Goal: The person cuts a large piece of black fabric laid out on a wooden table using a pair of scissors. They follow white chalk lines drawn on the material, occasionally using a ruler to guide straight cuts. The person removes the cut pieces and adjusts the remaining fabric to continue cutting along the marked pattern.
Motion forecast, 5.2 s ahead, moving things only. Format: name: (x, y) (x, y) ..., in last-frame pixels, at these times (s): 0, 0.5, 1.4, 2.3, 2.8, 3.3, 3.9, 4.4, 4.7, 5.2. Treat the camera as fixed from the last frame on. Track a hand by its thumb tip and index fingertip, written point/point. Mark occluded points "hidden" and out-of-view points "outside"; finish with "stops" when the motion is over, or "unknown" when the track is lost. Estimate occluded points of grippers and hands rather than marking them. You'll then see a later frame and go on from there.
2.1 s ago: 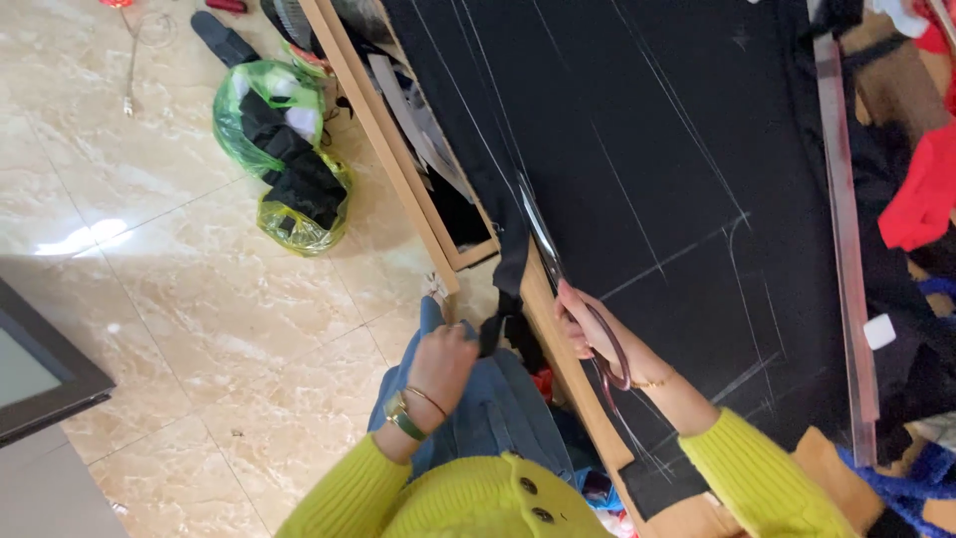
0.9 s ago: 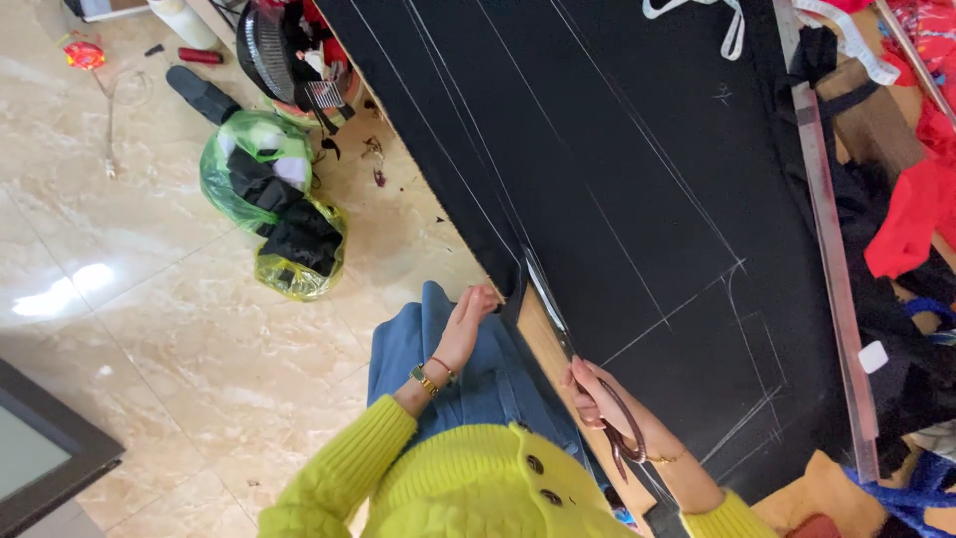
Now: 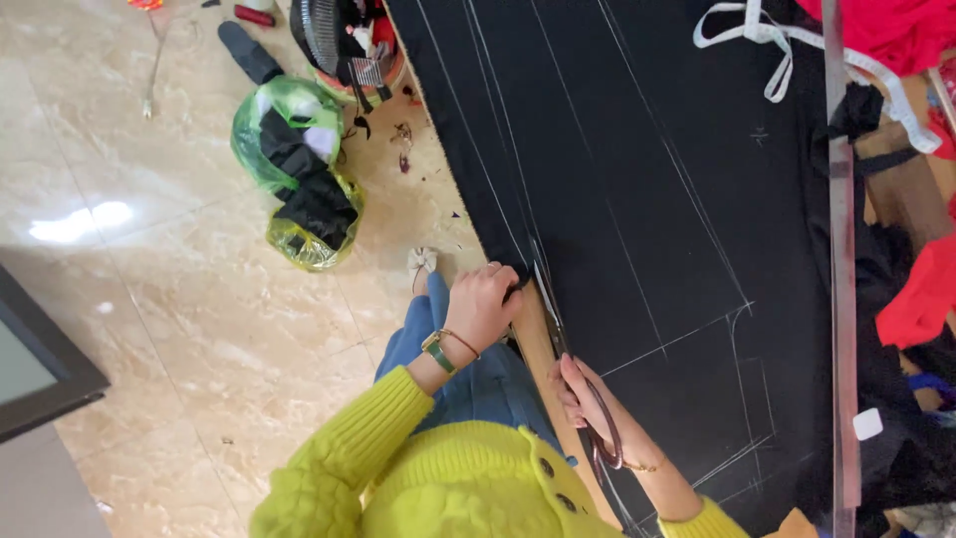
large tailor's scissors: (565, 351) (558, 330) (551, 297) (533, 214) (528, 191) (518, 172) (507, 129) (489, 76) (482, 55) (470, 30)
black fabric with chalk lines: (635, 239) (625, 221) (623, 208) (613, 196) (608, 193) (605, 187) (602, 186) (600, 175) stops
left hand: (514, 291)/(511, 290) (514, 295)/(501, 295) (510, 293)/(498, 293) (507, 310)/(507, 293) stops
right hand: (564, 357)/(552, 385) (555, 334)/(539, 358) (548, 300)/(550, 329) (533, 217)/(532, 251) (524, 190)/(528, 225) (517, 171)/(520, 204) (504, 129)/(506, 169) (486, 73)/(492, 118) (481, 54)/(485, 101) (470, 24)/(479, 77)

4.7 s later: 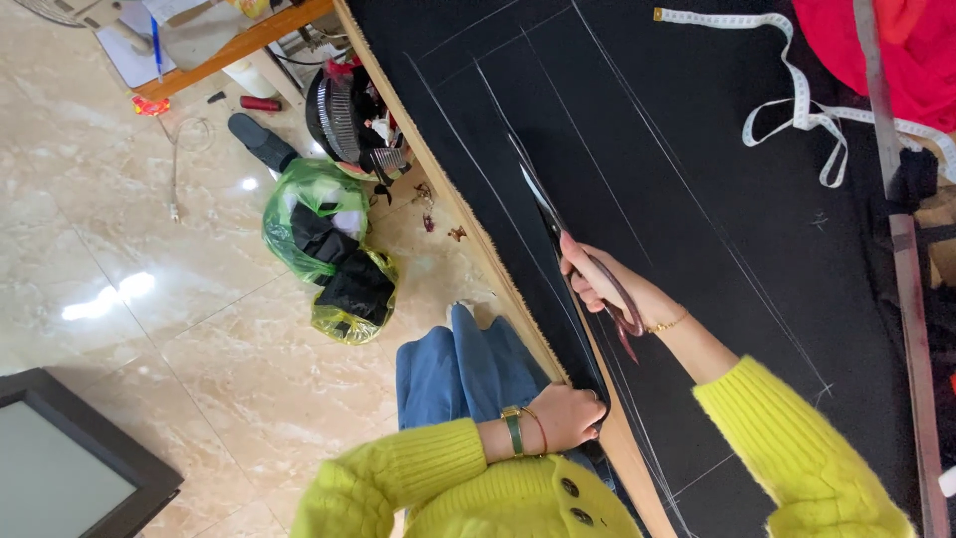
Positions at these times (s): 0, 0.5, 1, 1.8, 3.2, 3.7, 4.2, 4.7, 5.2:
large tailor's scissors: (560, 232) (546, 212) (532, 183) (520, 165) (514, 137) (511, 134) (569, 186) (678, 320) (717, 402)
black fabric with chalk lines: (668, 291) (666, 290) (667, 282) (670, 273) (663, 256) (663, 256) (663, 256) (676, 300) (700, 331)
left hand: (599, 432)/(593, 418) (598, 432)/(592, 419) (598, 432)/(589, 420) (610, 401)/(602, 387) (485, 184)/(442, 140) (484, 186)/(441, 141) (553, 398)/(541, 374) (583, 403)/(588, 411) (579, 165)/(586, 125)
right hand: (561, 235)/(567, 272) (549, 211)/(559, 251) (531, 182)/(538, 222) (515, 163)/(530, 205) (505, 134)/(520, 177) (501, 135)/(519, 173) (570, 198)/(564, 230) (688, 340)/(645, 354) (723, 426)/(678, 427)

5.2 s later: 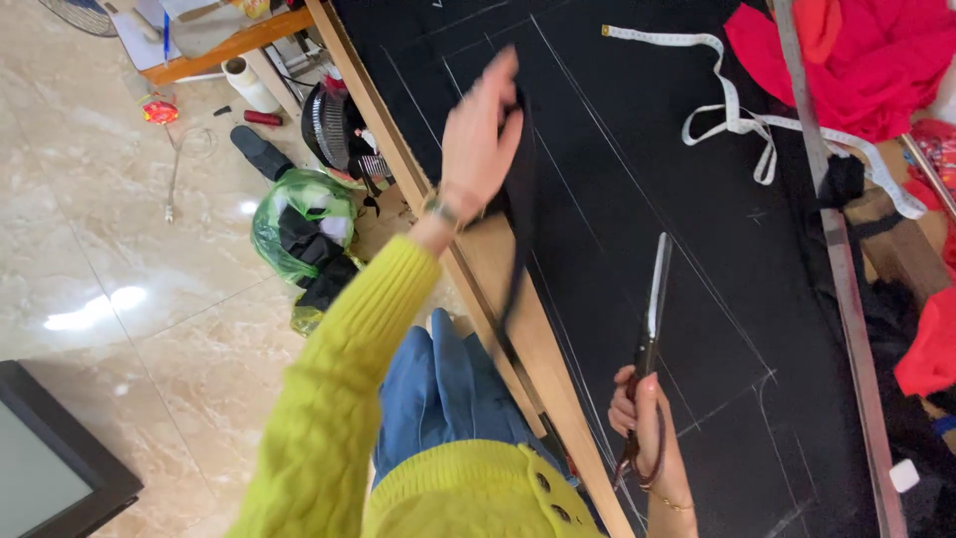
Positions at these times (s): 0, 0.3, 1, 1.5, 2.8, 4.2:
large tailor's scissors: (647, 356) (651, 390) (639, 479) (624, 471) outside outside
black fabric with chalk lines: (627, 284) (702, 391) stops
left hand: (516, 124)/(518, 85) (611, 157)/(598, 133) (802, 338)/(797, 318) (776, 390)/(773, 378) (828, 530)/(828, 525) (809, 527)/(805, 525)
right hand: (650, 375)/(613, 384) (645, 420)/(610, 414) (620, 527)/(661, 480) (606, 509)/(646, 479) outside outside

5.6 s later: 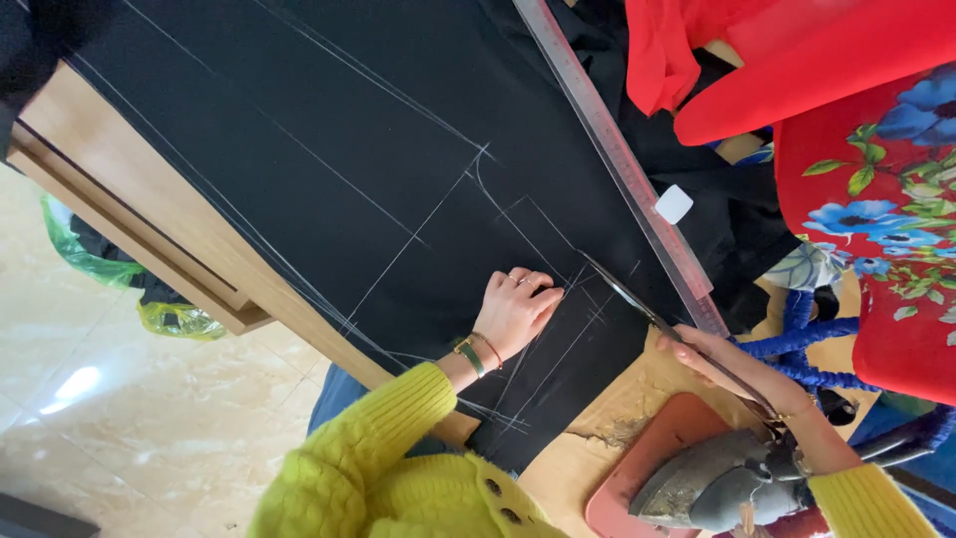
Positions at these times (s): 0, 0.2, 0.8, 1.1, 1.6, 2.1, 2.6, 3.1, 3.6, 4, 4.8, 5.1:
large tailor's scissors: (666, 327) (648, 318) (636, 303) (617, 287) (610, 277) (642, 256) (630, 215) (625, 217) (627, 222) (644, 268) (587, 282) (582, 284)
black fabric with chalk lines: (358, 187) (358, 187) (358, 187) (358, 187) (358, 187) (358, 187) (358, 187) (358, 187) (358, 187) (358, 187) (366, 210) (364, 210)
left hand: (557, 298)/(561, 296) (555, 301)/(561, 299) (554, 299)/(561, 299) (553, 301)/(560, 299) (553, 300)/(559, 300) (531, 286)/(531, 250) (525, 271)/(505, 213) (524, 271)/(505, 214) (523, 271)/(504, 216) (517, 258)/(513, 210) (500, 248)/(507, 247) (499, 249)/(506, 248)
right hand: (700, 350)/(666, 332) (651, 342)/(632, 344) (629, 317)/(632, 339) (612, 293)/(625, 315) (611, 292)/(617, 302) (653, 279)/(625, 259) (646, 242)/(622, 218) (630, 242)/(626, 239) (628, 247)/(673, 246) (640, 286)/(666, 302) (600, 292)/(590, 308) (590, 299)/(575, 305)

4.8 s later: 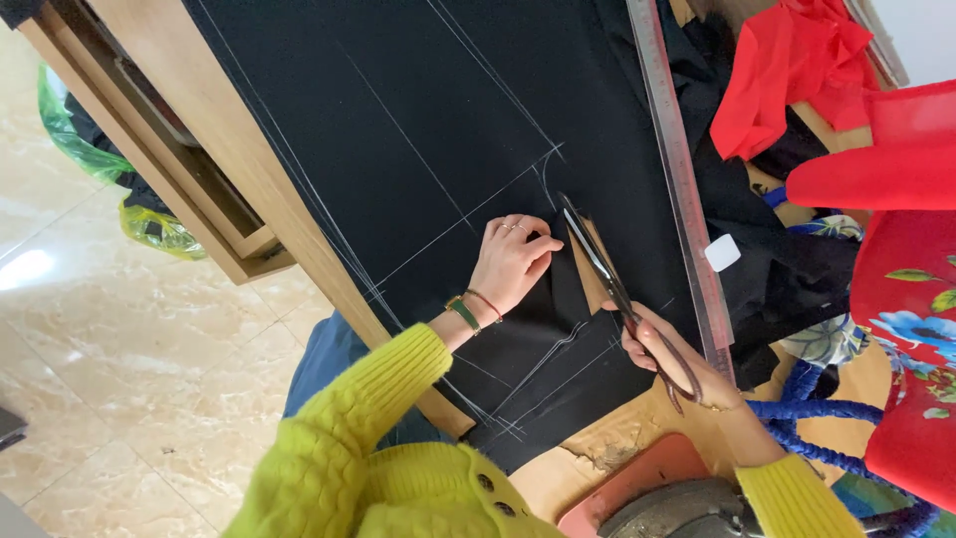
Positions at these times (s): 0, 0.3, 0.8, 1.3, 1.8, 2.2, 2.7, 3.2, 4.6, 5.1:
large tailor's scissors: (623, 303) (617, 304) (612, 301) (612, 301) (604, 296) (588, 299) (576, 296) (560, 283) (512, 242) (503, 238)
black fabric with chalk lines: (433, 176) (433, 176) (433, 178) (431, 172) (428, 162) (415, 139) (398, 110) (378, 74) outside outside
left hand: (547, 248)/(555, 249) (546, 249)/(555, 250) (547, 249)/(553, 252) (544, 252)/(551, 253) (542, 253)/(549, 254) (541, 253)/(549, 254) (533, 253)/(540, 255) (527, 253)/(530, 253) (493, 236)/(494, 237) (488, 235)/(490, 235)
right hand: (635, 317)/(619, 329) (623, 321)/(602, 322) (616, 319)/(604, 331) (617, 324)/(615, 339) (610, 305)/(609, 324) (594, 306)/(591, 324) (574, 308)/(561, 325) (559, 288)/(536, 320) (509, 246)/(474, 270) (504, 234)/(467, 259)

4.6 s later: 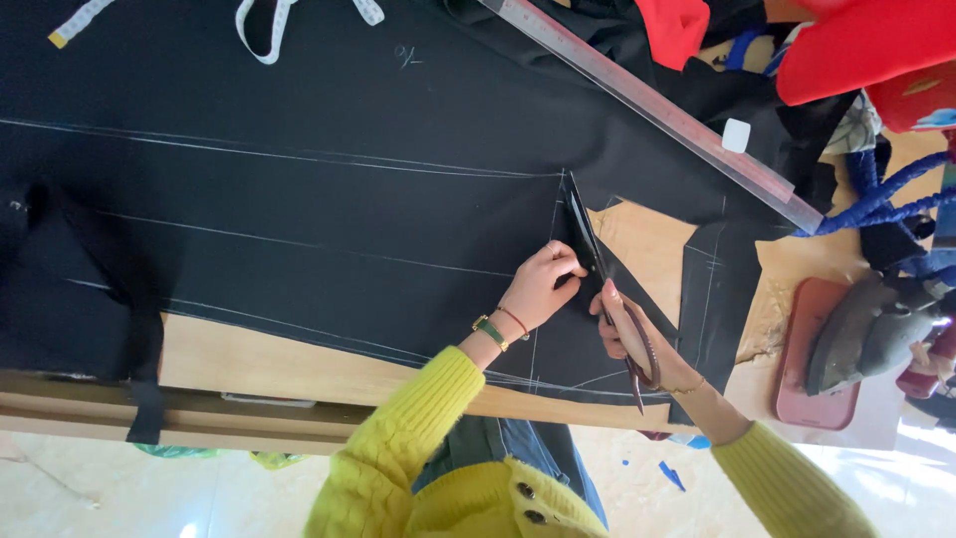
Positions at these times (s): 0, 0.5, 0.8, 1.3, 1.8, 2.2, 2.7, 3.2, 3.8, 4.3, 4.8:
large tailor's scissors: (602, 275) (595, 279) (594, 279) (593, 278) (607, 274) (604, 274) (602, 272) (655, 244) (643, 163) (632, 160) (607, 159)
black fabric with chalk lines: (388, 254) (379, 247) (374, 247) (373, 253) (411, 254) stops
left hand: (577, 277)/(579, 277) (573, 280)/(575, 279) (574, 282)/(576, 280) (574, 283)/(576, 279) (567, 239)/(569, 198) (570, 237)/(562, 191) (570, 237)/(562, 191) (597, 251)/(582, 204) (595, 251)/(591, 204) stops
right hand: (607, 283)/(590, 314) (599, 279)/(579, 312) (597, 280)/(578, 311) (597, 277)/(580, 314) (620, 274)/(591, 307) (614, 273)/(587, 306) (607, 274)/(590, 309) (668, 236)/(660, 288) (641, 146)/(680, 148) (633, 162)/(648, 176) (618, 180)/(602, 181)

